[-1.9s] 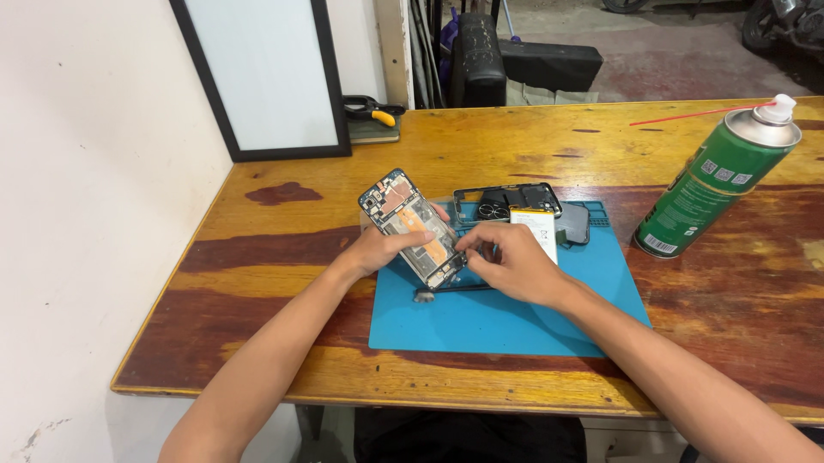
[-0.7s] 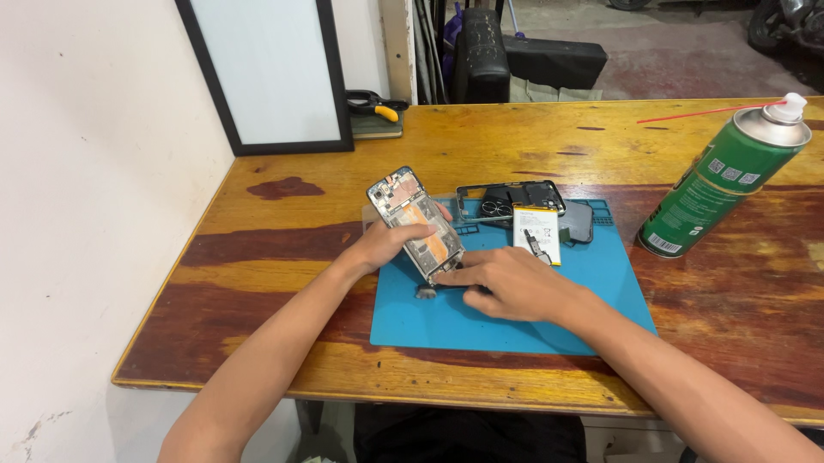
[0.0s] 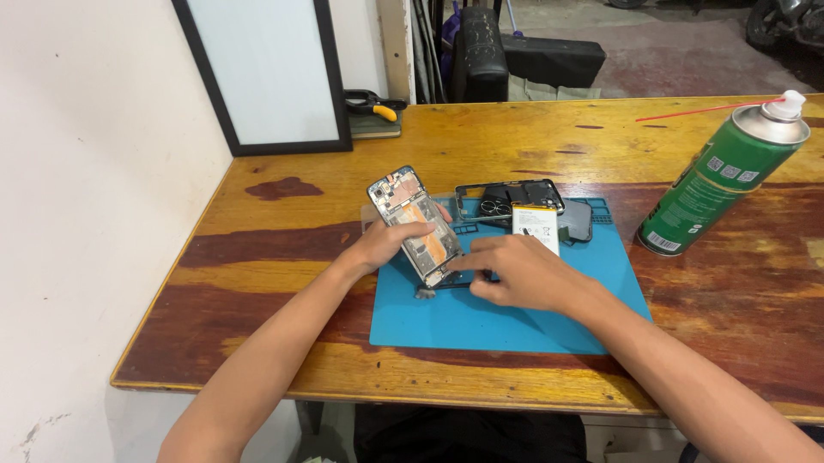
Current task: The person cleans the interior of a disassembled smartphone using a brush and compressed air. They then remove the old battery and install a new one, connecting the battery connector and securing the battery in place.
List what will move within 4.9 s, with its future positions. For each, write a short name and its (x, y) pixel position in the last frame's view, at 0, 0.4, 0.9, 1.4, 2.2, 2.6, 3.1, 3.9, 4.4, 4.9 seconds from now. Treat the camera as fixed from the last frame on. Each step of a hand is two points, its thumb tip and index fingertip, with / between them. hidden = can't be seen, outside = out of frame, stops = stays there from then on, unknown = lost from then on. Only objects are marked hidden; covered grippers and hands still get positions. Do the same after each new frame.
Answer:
opened smartphone chassis with copper strip: (416, 225) (419, 226) (417, 225) (412, 222) (413, 223) (414, 221) (413, 214) (412, 214) (411, 212) (401, 212)
small charging-port circuit board: (453, 262) (456, 262) (454, 261) (449, 252) (450, 261) (457, 246) (461, 243) (464, 239) (462, 237) (476, 219)
left hand: (432, 225)/(446, 219) (431, 224)/(446, 218) (432, 223)/(445, 219) (428, 215)/(443, 212) (429, 215)/(444, 215) (429, 215)/(442, 212) (431, 208)/(439, 197) (430, 205)/(438, 196) (424, 196)/(440, 197) (382, 171)/(427, 191)
right hand: (481, 282)/(451, 269) (462, 252)/(451, 248) (462, 258)/(455, 247) (466, 266)/(460, 255) (462, 278)/(454, 274) (471, 239)/(467, 231) (472, 235)/(465, 231) (474, 230)/(470, 226) (475, 228)/(469, 224) (493, 209)/(490, 203)

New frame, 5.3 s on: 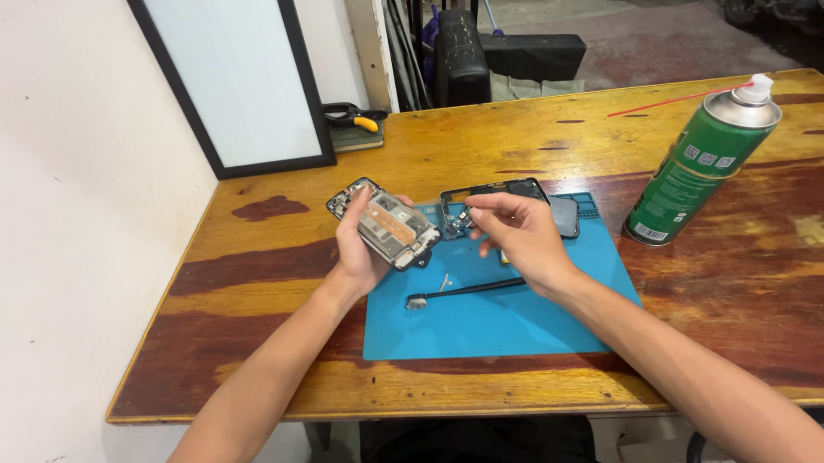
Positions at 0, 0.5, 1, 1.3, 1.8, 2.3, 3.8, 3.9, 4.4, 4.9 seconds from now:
small charging-port circuit board: (461, 221) (459, 225) (455, 230) (451, 234) (456, 229) (457, 228) (428, 269) (428, 267) (426, 276) (425, 283)
left hand: (363, 186)/(409, 201) (384, 197)/(420, 208) (390, 199)/(421, 210) (391, 201)/(420, 209) (394, 201)/(422, 212) (396, 202)/(424, 210) (375, 194)/(414, 204) (373, 195)/(412, 203) (379, 199)/(420, 212) (379, 195)/(426, 219)
right hand: (475, 215)/(465, 205) (471, 218)/(464, 208) (467, 225)/(461, 217) (461, 241)/(457, 228) (463, 233)/(458, 217) (456, 240)/(458, 220) (435, 286)/(426, 275) (434, 284)/(424, 273) (443, 294)/(424, 283) (436, 293)/(429, 267)

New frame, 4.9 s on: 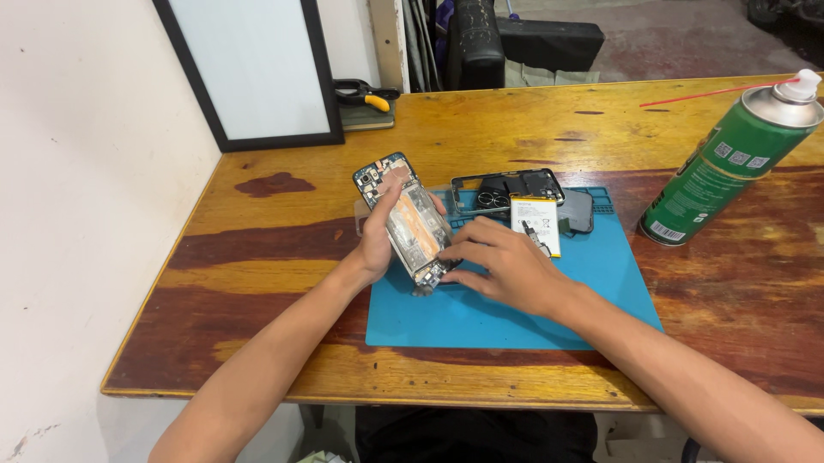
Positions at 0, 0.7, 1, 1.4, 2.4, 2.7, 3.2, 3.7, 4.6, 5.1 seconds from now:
opened smartphone chassis with copper strip: (404, 219) (408, 219) (409, 220) (406, 218) (389, 200) (390, 200) (394, 204) stops
small charging-port circuit board: (436, 274) (434, 277) (432, 278) (431, 275) (457, 226) (462, 220) (465, 229) (457, 244) (450, 226) (455, 220)
left hand: (394, 180)/(439, 208) (401, 183)/(442, 210) (403, 185)/(443, 211) (399, 181)/(441, 208) (379, 170)/(414, 177) (388, 177)/(418, 181) (394, 180)/(423, 185) (394, 180)/(428, 190) (388, 175)/(418, 181) (387, 172)/(422, 182)
right hand: (447, 284)/(442, 257) (445, 293)/(457, 269) (442, 292)/(447, 264) (444, 288)/(441, 270) (466, 227)/(466, 241) (475, 223)/(471, 230) (472, 217)/(468, 228) (463, 232)/(462, 230) (463, 239)/(454, 218) (469, 228)/(463, 216)

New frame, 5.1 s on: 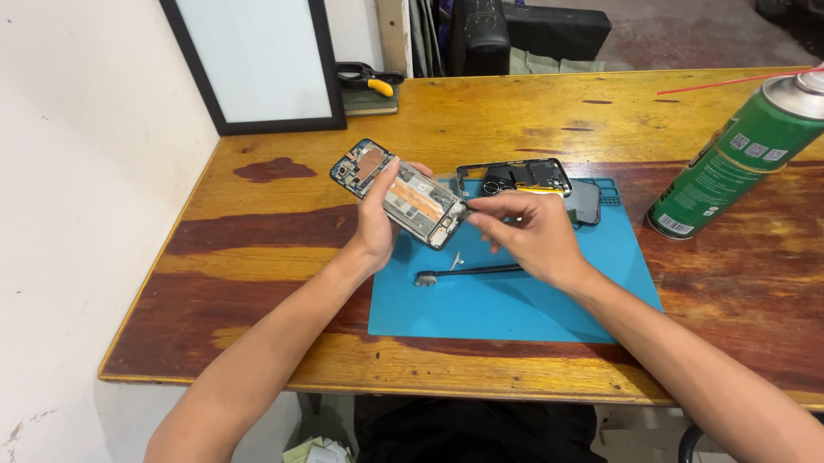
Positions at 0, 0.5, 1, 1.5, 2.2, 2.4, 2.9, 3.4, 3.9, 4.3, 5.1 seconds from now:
opened smartphone chassis with copper strip: (399, 194) (400, 195) (400, 195) (399, 192) (394, 192) (395, 192) (405, 197) (425, 196) (450, 165) (448, 158) (444, 161)
small charging-port circuit board: (460, 212) (468, 209) (468, 210) (463, 219) (450, 218) (450, 218) (450, 230) (455, 239) (476, 212) (472, 217) (470, 209)
left hand: (391, 161)/(427, 172) (392, 161)/(429, 174) (392, 160)/(429, 174) (386, 156)/(427, 170) (386, 157)/(425, 171) (385, 157)/(426, 172) (394, 161)/(437, 178) (409, 161)/(446, 178) (460, 219)/(459, 194) (462, 222)/(457, 193) (456, 213)/(455, 187)
right hand: (474, 220)/(468, 208) (482, 208)/(473, 210) (481, 211)/(472, 209) (476, 226)/(470, 209) (478, 233)/(459, 212) (471, 233)/(458, 213) (474, 210)/(461, 240) (470, 226)/(473, 253) (486, 207)/(488, 234) (481, 213)/(495, 237) (477, 212)/(484, 222)

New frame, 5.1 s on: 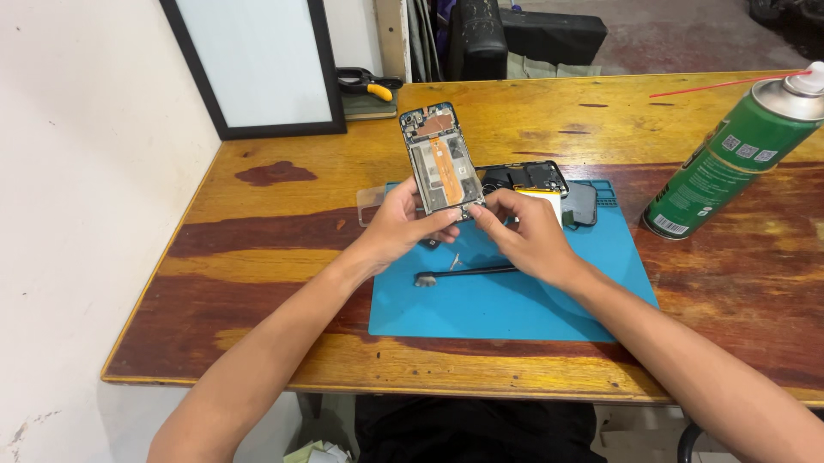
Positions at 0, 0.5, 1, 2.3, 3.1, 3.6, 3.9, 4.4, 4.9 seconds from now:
opened smartphone chassis with copper strip: (442, 162) (447, 177) (449, 181) (451, 177) (377, 143) (381, 141) (398, 146) (408, 151) (409, 156)
small charging-port circuit board: (467, 210) (461, 213) (459, 215) (458, 217) (418, 167) (418, 176) (421, 177) (429, 189) (425, 204)
black cleaning brush: (474, 270) (474, 270) (474, 270) (474, 270) (470, 266) (493, 233) (487, 246) (458, 280) (461, 272)
left hand: (454, 213)/(453, 188) (439, 197)/(453, 189) (443, 199)/(455, 196) (441, 198)/(456, 196) (393, 159)/(396, 156) (396, 167)/(374, 142) (392, 157)/(394, 148) (398, 154)/(404, 151) (398, 163)/(406, 156)
right hand: (474, 213)/(482, 223) (473, 228)/(461, 197) (480, 227)/(460, 205) (483, 226)/(459, 209) (475, 275)/(477, 264) (494, 240)/(503, 233) (491, 258)/(471, 242) (466, 297)/(437, 286) (456, 286)/(430, 274)

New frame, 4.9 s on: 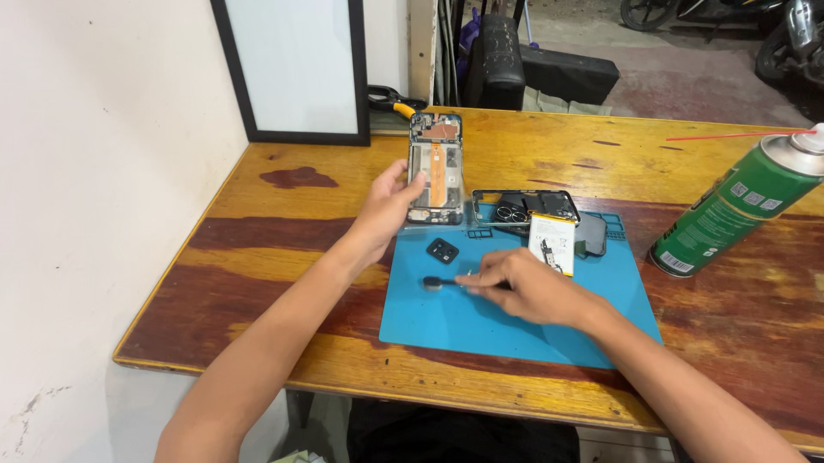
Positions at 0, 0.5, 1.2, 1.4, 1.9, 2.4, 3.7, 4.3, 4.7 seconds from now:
opened smartphone chassis with copper strip: (435, 168) (431, 171) (431, 175) (432, 176) (434, 178) (436, 179) (457, 246) (459, 269) (462, 275)
small charging-port circuit board: (445, 216) (418, 223) (416, 229) (418, 229) (417, 233) (420, 234) (395, 263) (400, 278) hidden
black cleaning brush: (476, 283) (472, 306) (491, 291) (506, 327) (529, 309) (505, 261) (504, 278) (533, 266) (553, 258)
left hand: (425, 174)/(432, 168) (426, 167)/(434, 170) (424, 170)/(431, 170) (425, 170)/(431, 171) (426, 173)/(432, 171) (426, 172)/(433, 174) (446, 215)/(459, 238) (462, 245)/(462, 259) (455, 304)/(456, 272)
right hand: (470, 296)/(446, 282) (471, 324)/(445, 313) (485, 287)/(506, 302) (501, 332)/(531, 339) (526, 312)/(552, 320) (490, 284)/(483, 266) (497, 296)/(493, 273) (513, 305)/(533, 286) (540, 267)/(546, 260)

